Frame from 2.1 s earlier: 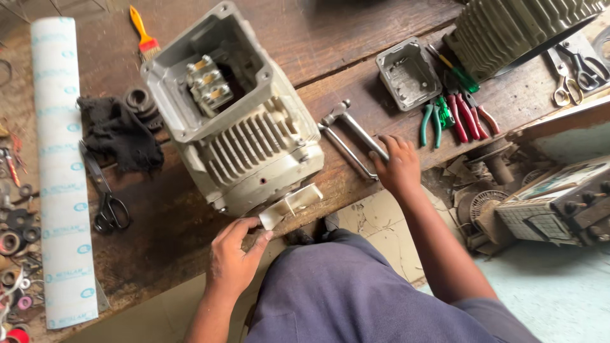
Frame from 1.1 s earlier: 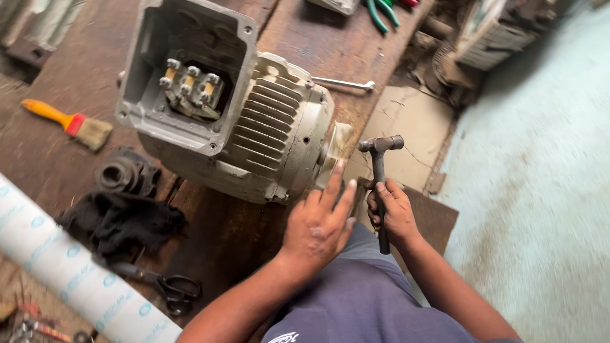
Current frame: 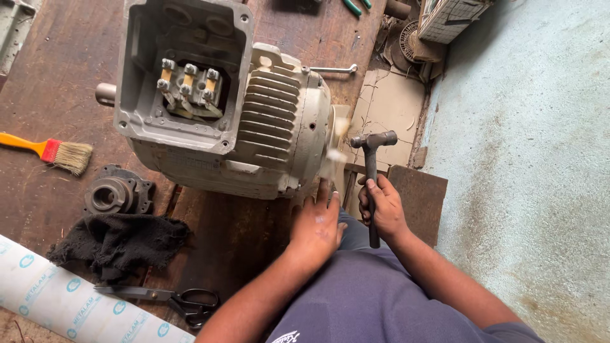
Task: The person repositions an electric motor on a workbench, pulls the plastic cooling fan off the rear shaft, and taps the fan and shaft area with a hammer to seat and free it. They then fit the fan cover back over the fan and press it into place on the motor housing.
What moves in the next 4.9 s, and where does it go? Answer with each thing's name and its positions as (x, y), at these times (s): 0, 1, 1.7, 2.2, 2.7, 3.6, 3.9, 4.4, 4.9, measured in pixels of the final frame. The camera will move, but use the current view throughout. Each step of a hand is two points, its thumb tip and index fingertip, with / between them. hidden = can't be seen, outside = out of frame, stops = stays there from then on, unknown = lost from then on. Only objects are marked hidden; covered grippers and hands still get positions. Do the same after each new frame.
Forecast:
ball-peen hammer: (371, 171) (367, 174) (372, 175) (372, 173) (357, 178) (338, 175) (345, 173) (342, 170) (337, 184)
white plastic cooling fan: (335, 152) (336, 152) (340, 141) stops
left hand: (344, 226)/(335, 192) (356, 225)/(343, 181) (368, 210)/(362, 174) (365, 207)/(357, 174) (328, 166)/(335, 154) (314, 167)/(318, 161) stops
right hand: (371, 181)/(362, 184) (366, 185)/(358, 186) (371, 185)/(365, 189) (376, 182)/(365, 185) (352, 189)/(345, 185) (326, 191)/(327, 183) (334, 186)/(332, 180) (330, 188)/(331, 178) (326, 199)/(325, 194)

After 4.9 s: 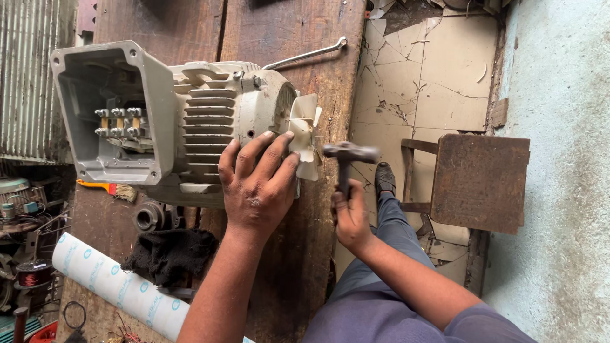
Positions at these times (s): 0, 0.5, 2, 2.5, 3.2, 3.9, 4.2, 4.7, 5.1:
ball-peen hammer: (343, 176) (337, 172) (343, 152) (368, 83) (290, 7) stops
white plastic cooling fan: (305, 136) (305, 136) (305, 136) (305, 136) (319, 131) (305, 128) (313, 133) (310, 133) (315, 131)
left hand: (291, 163)/(293, 159) (288, 161)/(291, 158) (296, 167)/(289, 168) (328, 222)/(323, 204) (324, 185)/(325, 182) (319, 181)/(320, 176) (318, 186)/(318, 179) (308, 185)/(313, 170) (317, 174)/(320, 161)
right hand: (338, 194)/(337, 188) (332, 191)/(333, 185) (343, 169)/(345, 161) (371, 101)/(373, 79) (340, 91)/(320, 95) (343, 104)/(316, 92) (364, 115)/(360, 111) (322, 91)/(306, 93) (318, 104)/(339, 132)

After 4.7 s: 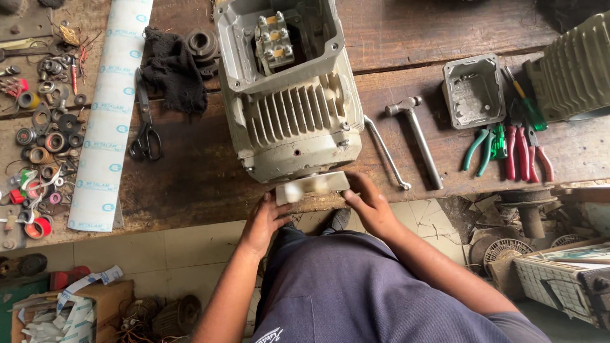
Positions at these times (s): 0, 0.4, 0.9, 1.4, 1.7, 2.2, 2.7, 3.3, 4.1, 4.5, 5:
round gray vented fan cover: outside outside outside outside outside outside outside outside (480, 97) (459, 150) (413, 221)
left hand: (267, 195)/(284, 191) (279, 199)/(294, 193) (287, 205)/(296, 195) (263, 192)/(265, 192) (273, 185)/(272, 189) (274, 209)/(274, 214) (277, 206)/(279, 208) (268, 220)/(269, 217) (342, 225)/(342, 206) (421, 207)/(383, 156) (352, 213)/(362, 176)
right hand: (346, 192)/(345, 173) (340, 185)/(321, 207) (337, 195)/(328, 188) (430, 103)/(457, 77) (486, 3)/outside outside outside outside (533, 187)/(554, 167) (544, 218)/(556, 197) (533, 178)/(513, 174)

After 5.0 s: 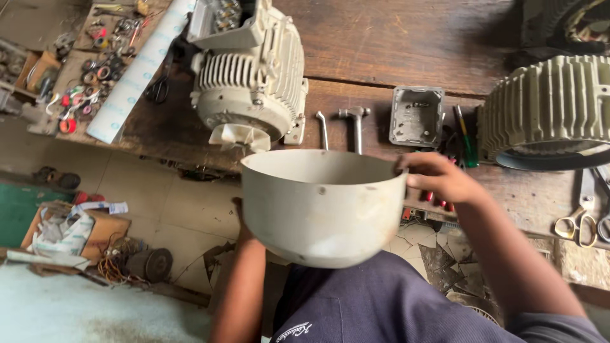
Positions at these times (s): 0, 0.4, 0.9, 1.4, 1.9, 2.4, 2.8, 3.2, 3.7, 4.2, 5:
round gray vented fan cover: (322, 207) (266, 199) (242, 226) (253, 230) (223, 252) (243, 244) (248, 215) (245, 215) (244, 208) (238, 216) (243, 254)
left hand: (248, 161)/(282, 147) (182, 224)/(217, 205) (196, 230)/(225, 218) (173, 263)/(177, 255) (206, 213)/(205, 217) (232, 187)/(236, 186) (167, 253)/(196, 225) (193, 279)/(199, 247) (170, 267)/(194, 246) (182, 250)/(208, 218) (206, 243)/(225, 221)
right hand: (408, 183)/(400, 180) (332, 165)/(320, 177) (290, 204)/(289, 205) (267, 192)/(249, 210) (282, 199)/(283, 178) (266, 204)/(275, 209) (280, 157)/(277, 167) (269, 144)/(260, 157) (284, 142)/(267, 156) (263, 220)/(263, 163) (286, 244)/(290, 200)

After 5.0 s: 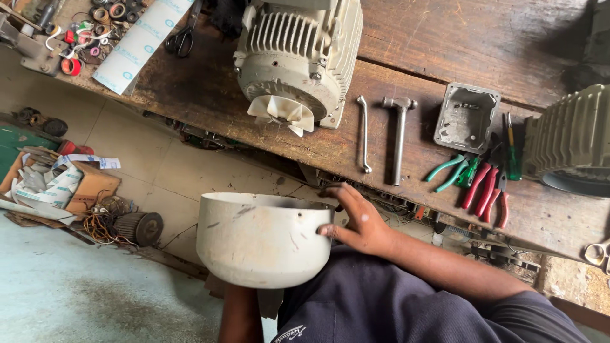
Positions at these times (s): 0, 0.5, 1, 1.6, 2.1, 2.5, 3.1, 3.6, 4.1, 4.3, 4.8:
round gray vented fan cover: (266, 239) (258, 205) (282, 145) (278, 125) (274, 122) (275, 124) (277, 124) (280, 126) (284, 127) (282, 131) (273, 131)
left hand: (222, 220)/(243, 199) (221, 174)/(234, 162) (237, 134)/(239, 135) (227, 117)/(232, 118) (221, 117)/(236, 121) (227, 110)/(235, 110) (228, 110)/(235, 110) (227, 117)/(237, 115) (231, 120)/(239, 117) (231, 119)/(242, 118) (229, 113)/(241, 110)
right hand: (322, 237)/(328, 189) (322, 228)/(333, 154) (338, 168)/(358, 118) (324, 145)/(346, 101) (308, 159)/(331, 92) (311, 158)/(331, 97) (311, 154)/(330, 94) (314, 155)/(335, 90) (316, 155)/(338, 91) (315, 158)/(337, 95) (312, 158)/(333, 97)

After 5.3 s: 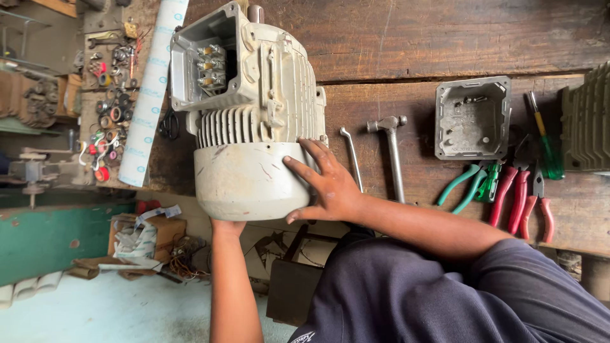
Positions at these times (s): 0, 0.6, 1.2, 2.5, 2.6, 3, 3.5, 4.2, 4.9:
left hand: (214, 182)/(230, 171) (197, 195)/(213, 177) (222, 180)/(208, 148) (376, 199)/(377, 152) (399, 196)/(405, 153) (405, 201)/(412, 166) (409, 201)/(414, 170) (416, 207)/(418, 172) (323, 192)/(310, 169)
right hand: (290, 222)/(287, 159) (332, 196)/(332, 138) (273, 220)/(254, 164) (372, 208)/(380, 168) (396, 203)/(405, 164) (406, 208)/(415, 180) (420, 200)/(423, 182) (468, 111)/(461, 104) (357, 173)/(356, 162)

